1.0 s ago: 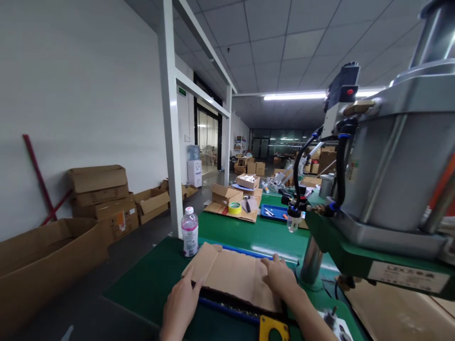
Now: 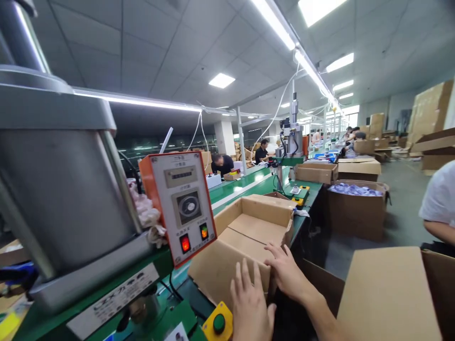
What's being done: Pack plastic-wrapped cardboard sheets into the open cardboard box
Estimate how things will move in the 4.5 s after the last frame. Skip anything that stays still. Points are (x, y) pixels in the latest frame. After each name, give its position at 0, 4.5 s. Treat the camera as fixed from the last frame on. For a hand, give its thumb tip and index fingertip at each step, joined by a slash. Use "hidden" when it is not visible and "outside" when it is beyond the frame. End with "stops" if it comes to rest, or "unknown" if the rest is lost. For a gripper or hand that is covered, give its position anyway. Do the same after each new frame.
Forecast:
left hand: (265, 311)/(258, 271) (237, 278)/(245, 272)
right hand: (281, 278)/(263, 271) (293, 178)/(295, 175)

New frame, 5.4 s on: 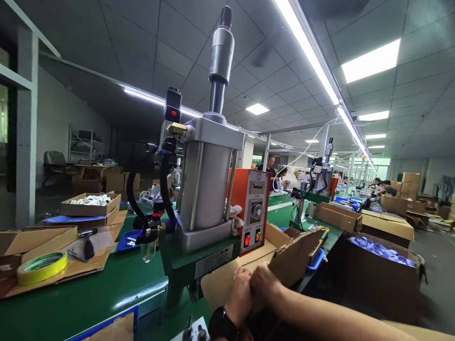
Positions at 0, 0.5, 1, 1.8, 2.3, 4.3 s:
open cardboard box: (263, 259) (262, 264) (265, 261) (265, 254) (260, 254) (265, 249)
creased cardboard flap with clear tape: (292, 250) (287, 236) (296, 244) (297, 243) (311, 251) (329, 266)

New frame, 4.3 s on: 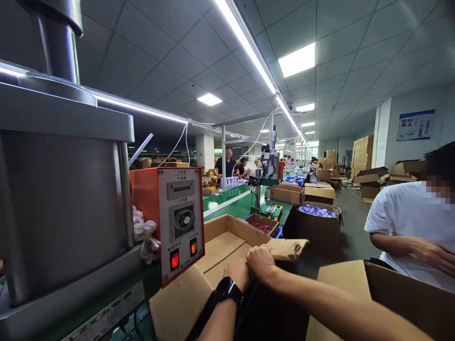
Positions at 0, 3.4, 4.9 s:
creased cardboard flap with clear tape: (284, 249) (281, 287) (273, 293)
left hand: (253, 270)/(245, 271) (259, 265)/(252, 267) (259, 265)/(252, 262)
right hand: (248, 262)/(251, 256) (264, 248)/(266, 248) (255, 261)/(257, 267)

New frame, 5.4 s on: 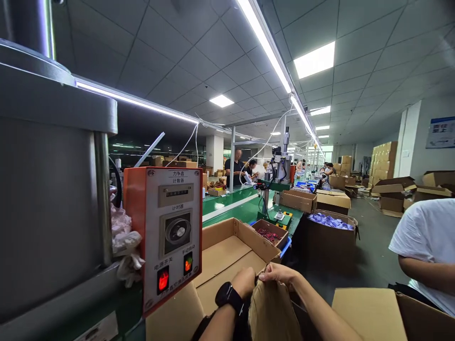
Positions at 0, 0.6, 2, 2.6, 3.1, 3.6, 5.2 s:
open cardboard box: (227, 260) (228, 259) (228, 269) (229, 263) (231, 259) (227, 256) (234, 296)
creased cardboard flap with clear tape: (273, 313) (266, 317) outside (261, 329) (299, 331) outside hidden
right hand: (255, 279)/(260, 286) (266, 285)/(269, 286) outside (263, 278)/(262, 283) (257, 272)/(256, 277) (262, 340)/outside outside

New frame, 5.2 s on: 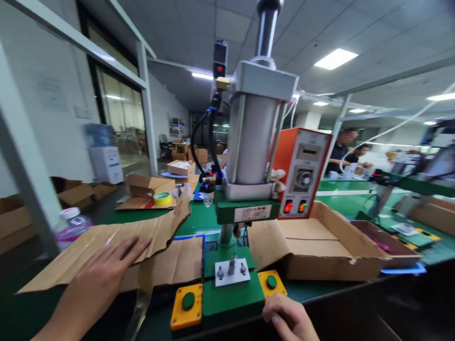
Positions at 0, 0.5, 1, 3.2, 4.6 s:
open cardboard box: (320, 242) (320, 242) (320, 242) (314, 233) (331, 253)
creased cardboard flap with clear tape: (114, 244) (147, 261) (150, 272) (172, 243) (172, 243)
left hand: (121, 269)/(147, 244) (129, 304)/(156, 266) (106, 284)/(101, 273) (281, 272)/(285, 251) (305, 241)/(290, 219)
right hand: (272, 314)/(268, 328) (313, 277)/(295, 259) (224, 299)/(210, 290) (306, 253)/(297, 253) (338, 254)/(326, 253)

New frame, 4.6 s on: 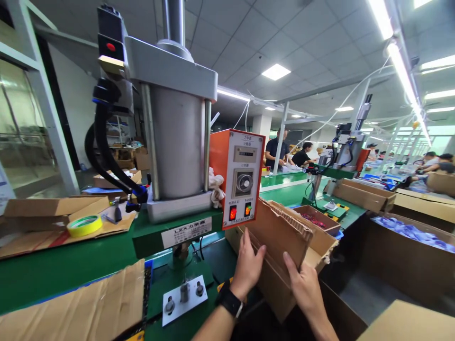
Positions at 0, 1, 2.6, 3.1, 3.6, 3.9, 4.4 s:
open cardboard box: (281, 254) hidden (277, 243) (271, 243) (268, 234) stops

